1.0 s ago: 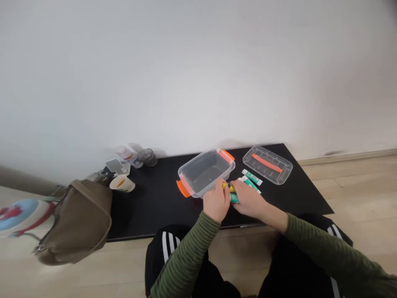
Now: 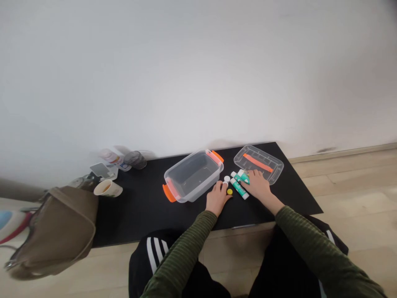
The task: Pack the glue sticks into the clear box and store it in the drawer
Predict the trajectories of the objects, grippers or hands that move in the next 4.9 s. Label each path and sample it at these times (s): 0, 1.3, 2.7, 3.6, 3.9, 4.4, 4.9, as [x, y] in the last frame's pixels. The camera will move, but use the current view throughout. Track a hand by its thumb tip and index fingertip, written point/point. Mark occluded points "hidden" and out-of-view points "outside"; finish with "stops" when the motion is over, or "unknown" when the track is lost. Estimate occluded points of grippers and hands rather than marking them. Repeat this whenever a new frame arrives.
left hand: [230, 197]/[227, 187] [232, 199]/[229, 184] [229, 258]/[231, 270] [204, 194]/[211, 201] [215, 190]/[215, 204] [225, 194]/[228, 186] [227, 195]/[227, 192]
right hand: [242, 181]/[247, 173] [249, 190]/[249, 184] [243, 281]/[238, 275] [250, 184]/[251, 212] [255, 179]/[257, 204] [252, 181]/[249, 181] [250, 178]/[251, 179]

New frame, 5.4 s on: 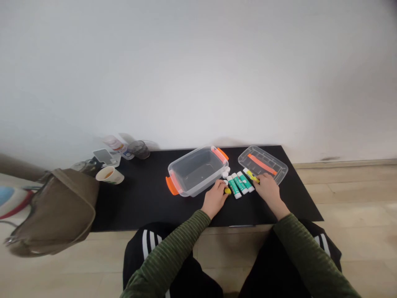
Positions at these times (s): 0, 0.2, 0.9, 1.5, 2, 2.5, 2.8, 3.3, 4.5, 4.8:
yellow glue stick: [252, 176] [251, 176] [238, 189] [235, 190] [234, 195] [227, 193] [220, 197] [216, 197] [213, 202] [213, 202]
small yellow cap: [228, 191] [228, 186] [223, 183] [224, 186] [225, 189] [221, 184] [219, 186] [215, 185] [210, 184] hidden
left hand: [227, 194]/[228, 189] [227, 189]/[225, 186] [223, 185]/[222, 185] [225, 188]/[225, 184] [226, 191]/[226, 187] [224, 187]/[222, 181] [220, 190]/[219, 180] [218, 189]/[216, 182] [227, 191]/[227, 186] [225, 187]/[226, 182]
right hand: [256, 180]/[256, 181] [254, 182]/[254, 179] [243, 194]/[241, 189] [242, 196]/[239, 190] [240, 200]/[238, 196] [236, 199]/[234, 197] [245, 191]/[242, 191] [251, 186]/[248, 185] [250, 185]/[250, 182] [251, 185]/[251, 182]

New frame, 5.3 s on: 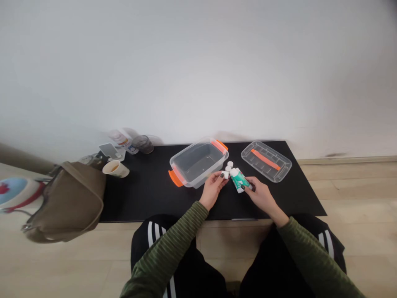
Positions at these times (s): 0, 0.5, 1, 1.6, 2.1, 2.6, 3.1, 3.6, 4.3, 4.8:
green glue stick: [243, 180] [240, 183] [241, 184] [239, 186] [235, 190] [223, 192] [223, 191] [224, 196] stops
left hand: [224, 175]/[224, 174] [224, 176]/[223, 174] [225, 178]/[225, 175] [226, 179]/[226, 175] [227, 180]/[228, 177] [223, 186]/[225, 176] [222, 187]/[226, 180] [228, 178]/[236, 172] [227, 174]/[231, 170] [231, 171]/[231, 168]
right hand: [245, 187]/[243, 181] [245, 189]/[242, 181] [245, 189]/[241, 182] [242, 193]/[240, 185] [238, 196]/[233, 193] [221, 198]/[224, 199] [222, 195]/[222, 196] [245, 180]/[242, 175] [250, 182]/[251, 180] [246, 186]/[244, 180]

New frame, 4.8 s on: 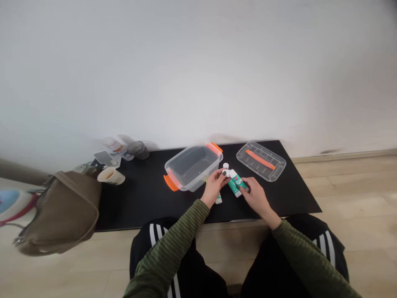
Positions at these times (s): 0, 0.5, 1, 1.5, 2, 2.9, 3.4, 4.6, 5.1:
green glue stick: [239, 181] [238, 186] [236, 188] [228, 188] [223, 184] [225, 195] stops
green glue stick: [234, 188] [234, 188] [234, 188] [234, 188] [234, 188] [239, 183] [247, 188] [236, 197] [231, 198]
small white cap: [225, 173] [227, 178] [227, 180] [224, 180] [220, 180] hidden hidden hidden hidden
small white cap: [226, 166] [226, 166] [226, 166] [226, 166] [226, 166] [223, 175] [221, 180] [223, 185] [223, 186]
left hand: [225, 173]/[226, 170] [228, 178]/[227, 173] [229, 181]/[229, 175] [221, 184]/[226, 176] [226, 192]/[227, 184] [230, 168]/[232, 169] [221, 181]/[222, 179] [223, 185]/[224, 179] [223, 186]/[224, 180]
right hand: [241, 187]/[240, 181] [241, 188]/[239, 181] [238, 194]/[236, 188] [228, 192]/[230, 192] [229, 194]/[229, 192] [240, 188]/[239, 185] [245, 191]/[243, 186] [239, 194]/[236, 189] [236, 197]/[234, 190]

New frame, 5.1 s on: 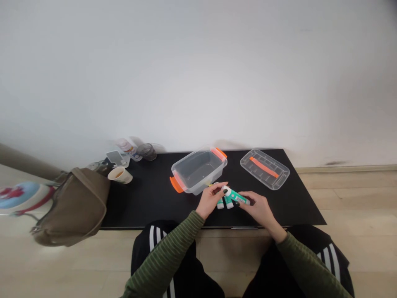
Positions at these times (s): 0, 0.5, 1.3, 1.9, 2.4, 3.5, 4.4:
clear plastic box with orange latches: [199, 171] [199, 171] [205, 169] [208, 170] stops
green glue stick: [228, 201] [228, 201] [228, 201] [228, 201] [228, 201] [209, 170] [199, 178]
green glue stick: [237, 197] [231, 198] [193, 173] [194, 181] stops
small white cap: hidden hidden hidden hidden [228, 184] [206, 162] [198, 171]
small white cap: [226, 190] [224, 192] [188, 170] stops
left hand: [227, 190]/[228, 185] [202, 184]/[202, 177] [185, 172]/[180, 167] [187, 174]/[182, 168] stops
right hand: [239, 203]/[237, 196] [233, 204]/[229, 195] [196, 179]/[199, 178] [198, 184]/[197, 181] [239, 187]/[238, 183] [209, 176]/[209, 169] [201, 179]/[202, 178]

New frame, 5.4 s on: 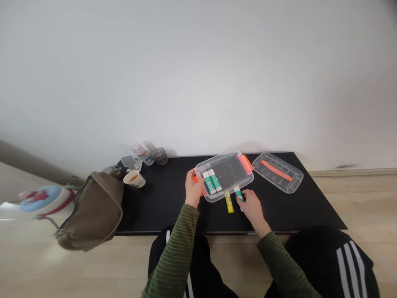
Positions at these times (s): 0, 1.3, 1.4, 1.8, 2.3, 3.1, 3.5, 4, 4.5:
clear plastic box with orange latches: [224, 175] [226, 175] [226, 175] [227, 175] [227, 175] [227, 176] [228, 178] [236, 182] [236, 182]
yellow glue stick: [229, 204] [229, 204] [229, 204] [229, 204] [229, 204] [230, 201] [240, 185] stops
green glue stick: [239, 197] [223, 177] [221, 177] [220, 178] [220, 179] [221, 178] [223, 181] [228, 184] [230, 184]
green glue stick: [215, 180] [215, 181] [215, 181] [215, 181] [215, 181] [216, 180] [218, 182] [223, 185] [225, 186]
green glue stick: [210, 183] [210, 183] [210, 183] [210, 182] [210, 183] [210, 182] [212, 184] [218, 186] [218, 186]
small yellow cap: [227, 195] [227, 195] [227, 195] [227, 195] [227, 195] [226, 196] [237, 176] stops
small white cap: [237, 190] [221, 169] [219, 169] [218, 170] [218, 170] [218, 170] [220, 171] [227, 175] [228, 175]
small white cap: [212, 172] [212, 172] [212, 172] [212, 172] [213, 172] [213, 172] [215, 173] [222, 176] [222, 176]
small white cap: [206, 175] [206, 174] [206, 174] [206, 174] [207, 174] [207, 174] [209, 175] [216, 177] [216, 177]
left hand: [203, 178]/[198, 170] [204, 180]/[201, 169] [204, 180]/[201, 169] [204, 180]/[201, 169] [204, 180]/[201, 169] [205, 179]/[201, 170] [207, 181]/[204, 171] [212, 182]/[211, 171] [214, 181]/[211, 170]
right hand: [239, 198]/[242, 196] [222, 179]/[226, 177] [222, 178]/[225, 176] [224, 180]/[224, 178] [239, 197]/[235, 194] [231, 205]/[233, 204] [240, 188]/[240, 186] [238, 183]/[238, 181] [232, 179]/[235, 173]

